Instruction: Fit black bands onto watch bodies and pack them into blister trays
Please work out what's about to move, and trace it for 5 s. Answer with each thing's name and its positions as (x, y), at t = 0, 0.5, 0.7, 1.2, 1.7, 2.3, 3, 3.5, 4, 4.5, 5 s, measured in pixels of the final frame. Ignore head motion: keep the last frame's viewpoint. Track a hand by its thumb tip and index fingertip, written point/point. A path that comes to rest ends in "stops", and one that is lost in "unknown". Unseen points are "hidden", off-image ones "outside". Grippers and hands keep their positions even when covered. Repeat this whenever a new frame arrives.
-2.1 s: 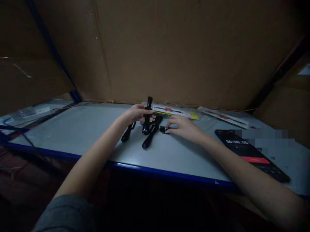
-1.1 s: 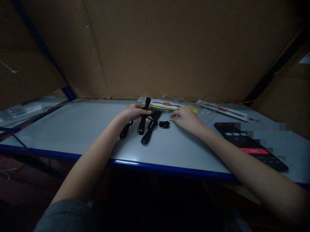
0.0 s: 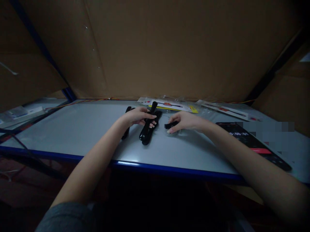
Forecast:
black two-handled spokeshave body: (149, 120) (157, 124) (157, 126) (157, 120) (162, 125) (164, 129) (161, 128) (161, 128) (164, 128) stops
small black cap plate: (170, 125) (172, 116) (171, 117) (173, 118) (180, 120) (177, 125) (175, 110) (170, 121) (170, 117) (168, 120) (171, 120)
flat steel blade: (170, 131) (167, 125) (166, 125) (162, 115) (169, 121) (167, 128) (164, 123) (165, 124) stops
left hand: (157, 118)/(156, 116) (164, 118)/(165, 120) (164, 124)/(165, 121) (160, 117)/(158, 113) (164, 116)/(166, 118) (169, 130)/(168, 122) (167, 127)/(165, 121) (168, 129)/(166, 121) (167, 129)/(167, 122) (167, 126)/(166, 119) (166, 124)/(166, 120)
right hand: (169, 133)/(168, 128) (168, 122)/(166, 116) (166, 123)/(163, 114) (164, 115)/(166, 119) (170, 117)/(173, 122) (165, 123)/(170, 128) (172, 112)/(168, 112) (165, 118)/(163, 115) (169, 111)/(170, 112) (167, 118)/(164, 116) (171, 116)/(170, 112)

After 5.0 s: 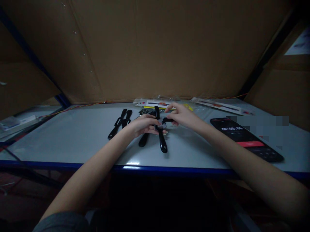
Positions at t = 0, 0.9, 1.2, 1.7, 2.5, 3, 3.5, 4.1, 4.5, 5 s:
small black cap plate: (166, 121) (161, 123) stops
small metal thumb screw: hidden hidden hidden (166, 122) (158, 122) (157, 122) hidden hidden hidden (159, 121)
left hand: (161, 125)/(161, 120) (163, 127)/(163, 121) (160, 127)/(158, 118) (161, 129)/(157, 119) (162, 129)/(160, 122) (161, 130)/(161, 123) (162, 131)/(161, 123) (160, 127)/(161, 122) (160, 127)/(155, 117) (161, 127)/(161, 121)
right hand: (166, 116)/(165, 112) (156, 117)/(163, 121) (168, 115)/(169, 115) (166, 121)/(168, 121) (159, 122)/(158, 123) (159, 122)/(156, 121) (163, 122)/(155, 120) (163, 123)/(156, 122) (159, 122)/(161, 121) (158, 118)/(160, 121)

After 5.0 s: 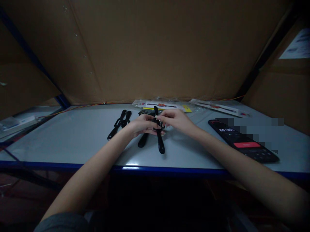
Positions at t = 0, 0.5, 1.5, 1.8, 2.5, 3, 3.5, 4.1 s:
right hand: (158, 119)/(159, 122) (164, 122)/(161, 120) (157, 121)/(159, 120) (159, 117)/(160, 122) (161, 123)/(161, 122) (160, 120)/(158, 124) (162, 116)/(167, 124) (159, 123)/(163, 124)

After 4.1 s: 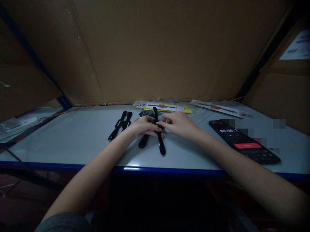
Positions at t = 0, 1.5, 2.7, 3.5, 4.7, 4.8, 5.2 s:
right hand: (160, 123)/(164, 125) (160, 122)/(162, 123) (162, 120)/(162, 118) (160, 124)/(164, 125) (162, 126)/(161, 122) stops

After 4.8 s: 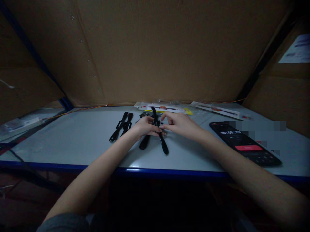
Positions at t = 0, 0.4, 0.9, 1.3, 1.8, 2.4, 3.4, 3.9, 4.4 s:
black two-handled spokeshave body: (159, 130) (159, 130) (153, 124) (152, 124) (153, 124) (154, 122) (154, 120) (148, 111) (143, 113)
clear plastic blister tray: hidden hidden (169, 104) (169, 104) (170, 104) (155, 92) (151, 121) (146, 110) (140, 112)
left hand: (163, 132)/(159, 121) (161, 131)/(159, 122) (152, 122)/(154, 118) (151, 121)/(152, 116) (151, 121)/(152, 116) (146, 108)/(152, 113) (151, 115)/(153, 113) (148, 108)/(147, 106) (145, 103)/(147, 107)
right hand: (162, 127)/(162, 122) (162, 127)/(161, 123) (171, 113)/(168, 107) (172, 105)/(171, 97) (169, 107)/(168, 102) (152, 89)/(156, 87) (155, 118)/(153, 111) (156, 117)/(154, 118) (154, 119)/(153, 119)

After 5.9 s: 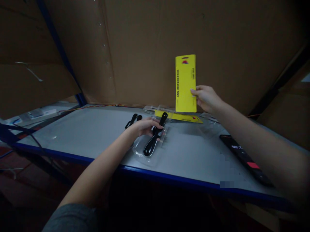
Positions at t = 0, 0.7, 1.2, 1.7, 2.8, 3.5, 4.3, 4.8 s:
black two-handled spokeshave body: (156, 133) (157, 137) (156, 138) (156, 135) (157, 141) hidden hidden hidden
clear plastic blister tray: (152, 139) (153, 141) (154, 140) (153, 140) (153, 146) hidden hidden hidden
yellow and white backing card: (186, 84) (199, 89) (191, 98) (181, 102) (179, 117) (157, 133) (149, 115) (152, 109)
left hand: (163, 129)/(162, 123) (163, 136)/(168, 126) (162, 136)/(166, 126) (167, 122)/(170, 121) (171, 123)/(172, 124) (168, 122)/(168, 121) (149, 104)/(146, 102) (152, 100)/(152, 102)
right hand: (189, 91)/(189, 89) (193, 100)/(198, 100) (189, 105)/(191, 103) (184, 103)/(189, 98) (197, 97)/(203, 91) (171, 110)/(174, 101) (158, 134)/(157, 133) (162, 124)/(161, 118)

